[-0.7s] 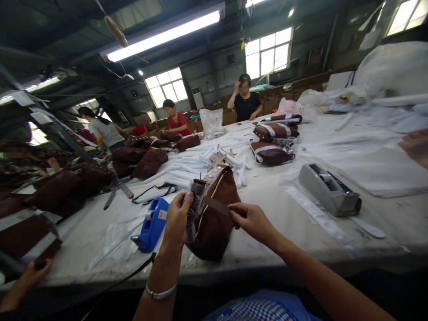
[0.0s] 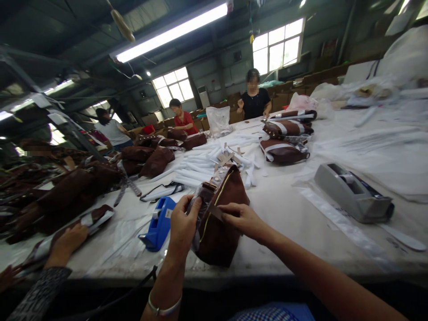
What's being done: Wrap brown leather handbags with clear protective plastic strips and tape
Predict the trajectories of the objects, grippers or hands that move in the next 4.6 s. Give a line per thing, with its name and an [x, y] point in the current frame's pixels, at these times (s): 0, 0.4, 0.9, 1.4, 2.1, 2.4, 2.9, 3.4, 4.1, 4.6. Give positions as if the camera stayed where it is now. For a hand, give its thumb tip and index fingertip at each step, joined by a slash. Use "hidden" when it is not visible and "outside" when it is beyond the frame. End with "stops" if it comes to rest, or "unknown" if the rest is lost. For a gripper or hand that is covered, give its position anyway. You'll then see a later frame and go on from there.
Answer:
brown leather handbag: [219, 218] [218, 218] [216, 218] [217, 219] [220, 224] [222, 227] [221, 229] [223, 234] stops
brown cardboard strip: [218, 214] [214, 212] [212, 213] [210, 215] [204, 210] [201, 196] [202, 198] [203, 204] [213, 212] [214, 214]
left hand: [200, 198]/[200, 198] [198, 198]/[196, 197] [195, 199]/[194, 197] [193, 199]/[192, 198] [200, 201]/[200, 201] [210, 205]/[211, 206] [212, 208]/[195, 191] [214, 209]/[212, 204] [216, 215]/[215, 204] [211, 216]/[212, 204]
right hand: [220, 215]/[213, 209] [218, 215]/[210, 209] [218, 217]/[209, 211] [215, 220]/[204, 213] [208, 215]/[200, 210] [216, 210]/[211, 205] [220, 213]/[214, 207] [229, 211]/[220, 211] [221, 215]/[219, 207] [218, 218]/[220, 218]

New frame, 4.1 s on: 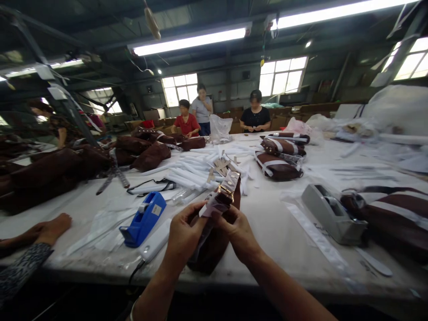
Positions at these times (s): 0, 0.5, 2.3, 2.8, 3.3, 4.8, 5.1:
brown leather handbag: [215, 232] [214, 231] hidden hidden [222, 224] stops
piece of clear tape: hidden hidden hidden [355, 228] [316, 230] [232, 211] hidden
right hand: [214, 213]/[212, 207] [211, 216]/[212, 217] [338, 208]/[342, 214] [361, 224]/[359, 228] [318, 229]/[314, 227] [233, 220]/[227, 222] [235, 217]/[230, 224]

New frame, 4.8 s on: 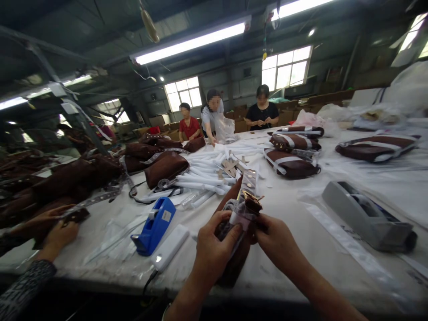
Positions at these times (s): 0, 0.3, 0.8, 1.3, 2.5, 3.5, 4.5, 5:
brown leather handbag: [236, 232] [237, 235] [238, 233] [233, 227] [252, 221] [250, 223] [249, 219] [251, 216]
left hand: [243, 226]/[241, 219] [242, 226]/[238, 216] [245, 263]/[220, 226] [197, 222]/[191, 209] [232, 239]/[246, 227] [222, 240]/[234, 230] [254, 240]/[253, 217] [248, 235]/[244, 212]
right hand: [251, 227]/[244, 229] [253, 224]/[247, 232] [254, 212]/[245, 213] [285, 217]/[284, 203] [278, 240]/[260, 228] [280, 241]/[265, 237] [268, 230]/[261, 212] [298, 214]/[289, 217]

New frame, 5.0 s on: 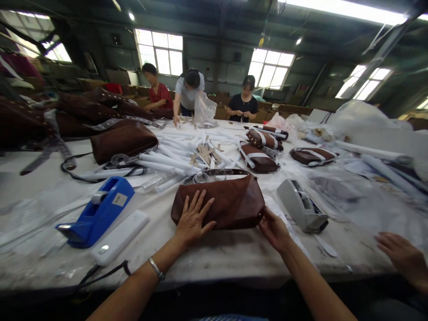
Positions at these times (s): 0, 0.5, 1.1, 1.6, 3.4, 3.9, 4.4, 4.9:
brown leather handbag: [219, 203] [208, 183] [226, 217] [226, 215] hidden hidden [218, 191] [212, 213]
right hand: [260, 204]/[253, 207] [223, 195]/[227, 176] [228, 217]/[222, 205] [230, 226]/[232, 202] unknown

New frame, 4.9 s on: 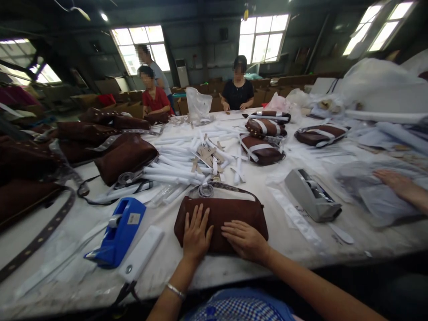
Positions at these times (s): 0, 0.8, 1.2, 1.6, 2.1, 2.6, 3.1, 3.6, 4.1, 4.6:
white foam tube: [239, 168] [237, 163] [228, 143] [233, 197] [247, 260] [251, 242] [242, 243] [184, 249] stops
left hand: [210, 221]/[209, 207] [210, 230]/[219, 217] [211, 230]/[219, 217] [207, 240]/[225, 227] [221, 237]/[234, 227] [218, 242]/[237, 230] [219, 245]/[237, 230] [223, 246]/[239, 233] [229, 242]/[244, 229] [227, 243]/[242, 230]
right hand: [232, 243]/[220, 237] [235, 164]/[237, 165] [232, 157]/[234, 153] [268, 215]/[261, 201] [256, 263]/[245, 256] [259, 252]/[246, 245] [269, 241]/[267, 230] [252, 250]/[244, 234] [277, 239]/[273, 228] [267, 229]/[263, 225]

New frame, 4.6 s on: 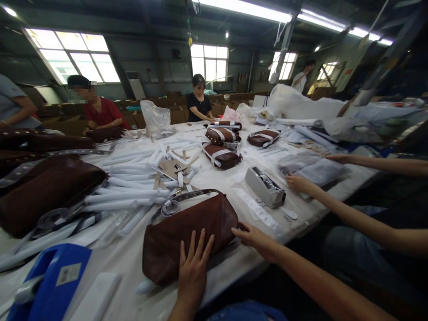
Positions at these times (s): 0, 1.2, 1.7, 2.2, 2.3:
brown leather handbag: [190, 237] [181, 224] [183, 221] [180, 219] [180, 218]
white foam tube: [146, 287] [206, 217] [205, 212] [202, 209] [202, 209]
clear plastic strip: hidden [250, 201] [247, 199] [261, 257] [258, 273]
left hand: [199, 258]/[212, 237] [183, 240]/[191, 219] [184, 237]/[190, 216] [182, 234]/[186, 212] [182, 234]/[186, 211]
right hand: [233, 228]/[230, 225] [255, 207]/[249, 203] [249, 203]/[247, 201] [241, 233]/[237, 236] [240, 243]/[236, 246]

